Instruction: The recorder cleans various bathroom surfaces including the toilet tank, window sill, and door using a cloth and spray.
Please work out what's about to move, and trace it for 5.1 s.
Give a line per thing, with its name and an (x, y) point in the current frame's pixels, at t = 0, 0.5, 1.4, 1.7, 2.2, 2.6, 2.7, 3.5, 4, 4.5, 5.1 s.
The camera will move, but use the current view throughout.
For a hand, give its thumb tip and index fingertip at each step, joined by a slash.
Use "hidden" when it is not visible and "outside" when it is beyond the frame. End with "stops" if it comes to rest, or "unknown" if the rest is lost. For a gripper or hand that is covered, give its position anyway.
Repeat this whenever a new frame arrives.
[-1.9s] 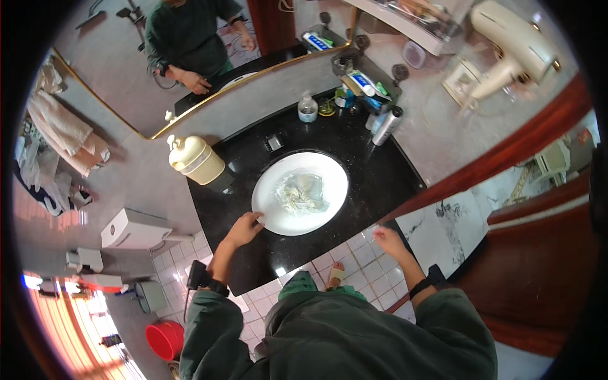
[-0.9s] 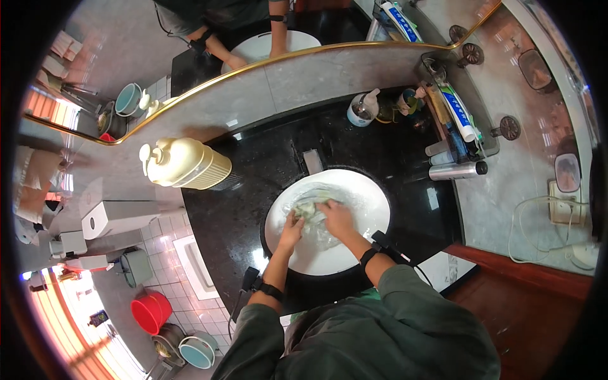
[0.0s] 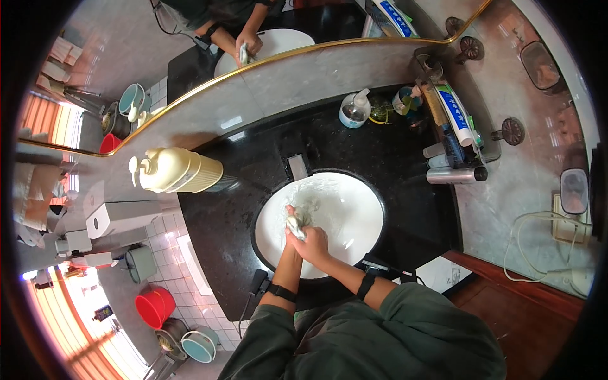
pale green cleaning cloth: (295, 225) (308, 217) (301, 213) (304, 218) (319, 208) (304, 207) (301, 209) (304, 223) (308, 208) (301, 209) (309, 214)
left hand: (294, 208)/(304, 207) (292, 214)/(293, 214) (296, 210)/(309, 210) (302, 207)/(310, 205) (300, 217)/(297, 212) (306, 231)/(297, 215) (303, 229)/(290, 214) (296, 212)/(312, 214) (291, 223)/(284, 212) (304, 228)/(297, 211) (317, 235)/(308, 207)
right hand: (287, 233)/(296, 236) (321, 201)/(329, 198) (296, 229)/(301, 218) (291, 234)/(298, 235) (326, 202)/(333, 198) (315, 220)/(311, 208) (314, 224)/(309, 213) (298, 217)/(303, 224) (322, 210)/(322, 201) (316, 214)/(315, 210) (324, 220)/(315, 208)

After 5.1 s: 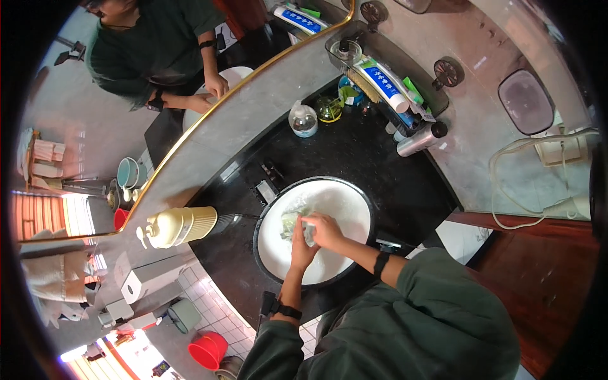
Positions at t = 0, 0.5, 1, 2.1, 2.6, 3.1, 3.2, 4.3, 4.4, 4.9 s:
pale green cleaning cloth: (295, 226) (289, 236) (304, 217) (308, 226) (298, 241) (306, 240) (311, 234) (308, 246) (308, 246) (306, 232)
left hand: (318, 241)/(302, 219) (289, 239)/(284, 225) (289, 242)/(288, 233) (302, 236)/(297, 229) (299, 248)/(295, 237) (308, 248)/(303, 237) (309, 250)/(303, 237) (306, 227)/(309, 218) (308, 225)/(313, 218) (313, 224)/(317, 222)
right hand: (317, 226)/(305, 218) (289, 239)/(255, 222) (333, 212)/(323, 206) (327, 218)/(320, 215) (286, 175)/(287, 166) (289, 176)/(289, 178) (294, 210)/(307, 210) (307, 236)/(298, 243) (306, 245)/(297, 248) (302, 258)/(305, 253)

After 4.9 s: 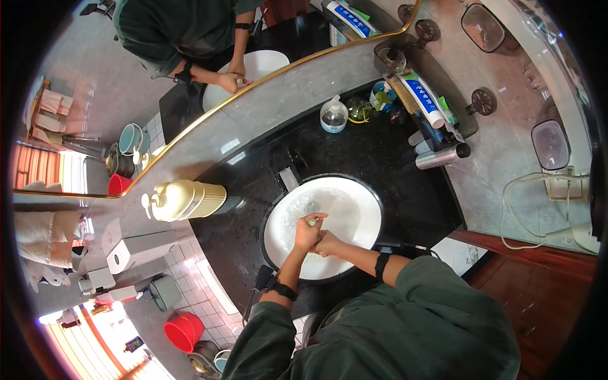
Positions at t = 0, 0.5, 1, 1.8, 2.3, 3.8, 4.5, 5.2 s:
pale green cleaning cloth: (314, 226) (295, 242) (293, 250) (314, 222) (313, 220) (407, 296) (429, 296) (476, 275)
left hand: (323, 219)/(326, 218) (292, 227)/(287, 223) (284, 231)/(281, 226) (316, 206)/(322, 203) (309, 202)/(314, 202) (400, 295)/(398, 293) (409, 288)/(418, 282) (459, 268)/(455, 252)
right hand: (305, 251)/(309, 247) (313, 248)/(310, 218) (309, 227)/(308, 211) (307, 246)/(311, 239) (304, 231)/(308, 226) (417, 300)/(402, 291) (445, 291)/(437, 290) (489, 287)/(485, 285)

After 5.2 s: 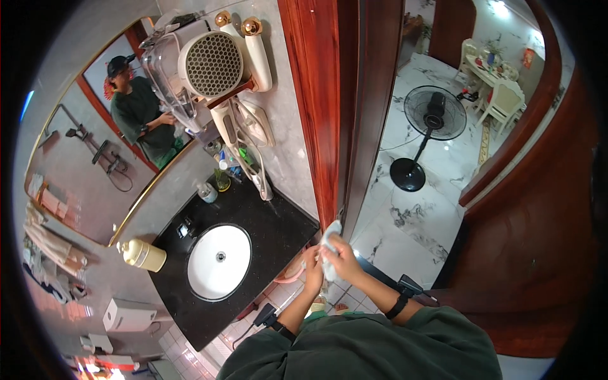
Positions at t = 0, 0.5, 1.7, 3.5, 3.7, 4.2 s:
pale green cleaning cloth: (330, 249) (309, 185) (324, 169) hidden hidden hidden
left hand: (319, 253)/(311, 243) (354, 200)/(316, 179) (359, 183)/(348, 144) (336, 183)/(332, 161) stops
right hand: (322, 247)/(326, 248) (380, 261)/(384, 256) (377, 295)/(383, 282) unknown

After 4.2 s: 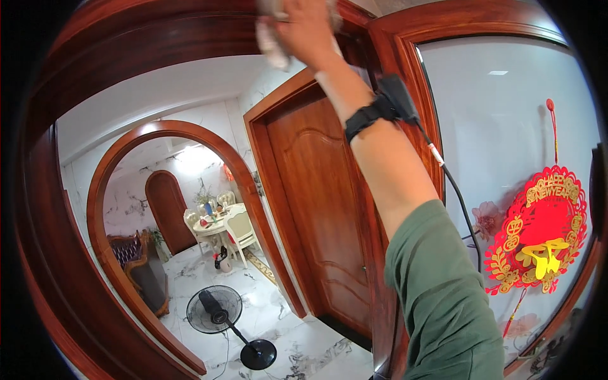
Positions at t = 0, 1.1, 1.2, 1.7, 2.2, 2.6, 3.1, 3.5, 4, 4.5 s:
pale green cleaning cloth: (280, 33) (302, 51) (240, 43) (362, 54) (290, 36) (92, 87) (65, 265) outside outside outside
right hand: (275, 17)/outside (249, 33)/(261, 16) (205, 49)/(211, 20) (338, 52)/(344, 34) (260, 34)/(270, 8) (59, 95)/(48, 80) (81, 300)/(64, 276) outside outside outside

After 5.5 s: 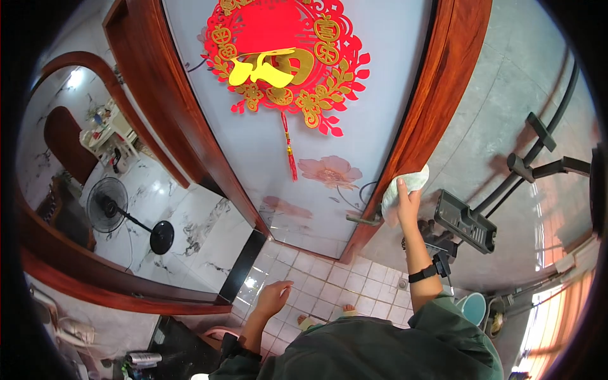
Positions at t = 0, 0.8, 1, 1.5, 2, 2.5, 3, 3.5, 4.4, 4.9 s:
pale green cleaning cloth: (401, 190) (399, 188) (400, 192) (386, 248) (276, 307) (92, 279) hidden hidden outside (120, 33)
wood-framed frosted glass door: (304, 119) (304, 119) (302, 120) (280, 126) (148, 189) (99, 187) (95, 159) (92, 152) (72, 152) (82, 156)
left hand: (290, 289)/(292, 282) (301, 280)/(302, 274) (303, 277)/(304, 272) (318, 272)/(318, 262) (262, 346)/(256, 325) (162, 349)/(158, 325) (134, 322)/(132, 305) (123, 315)/(124, 301) (121, 315)/(117, 306) (125, 331)/(122, 324)
right hand: (400, 180)/(410, 170) (397, 181)/(409, 168) (398, 187)/(410, 173) (379, 259)/(376, 241) (291, 338)/(264, 311) (111, 341)/(88, 309) unknown

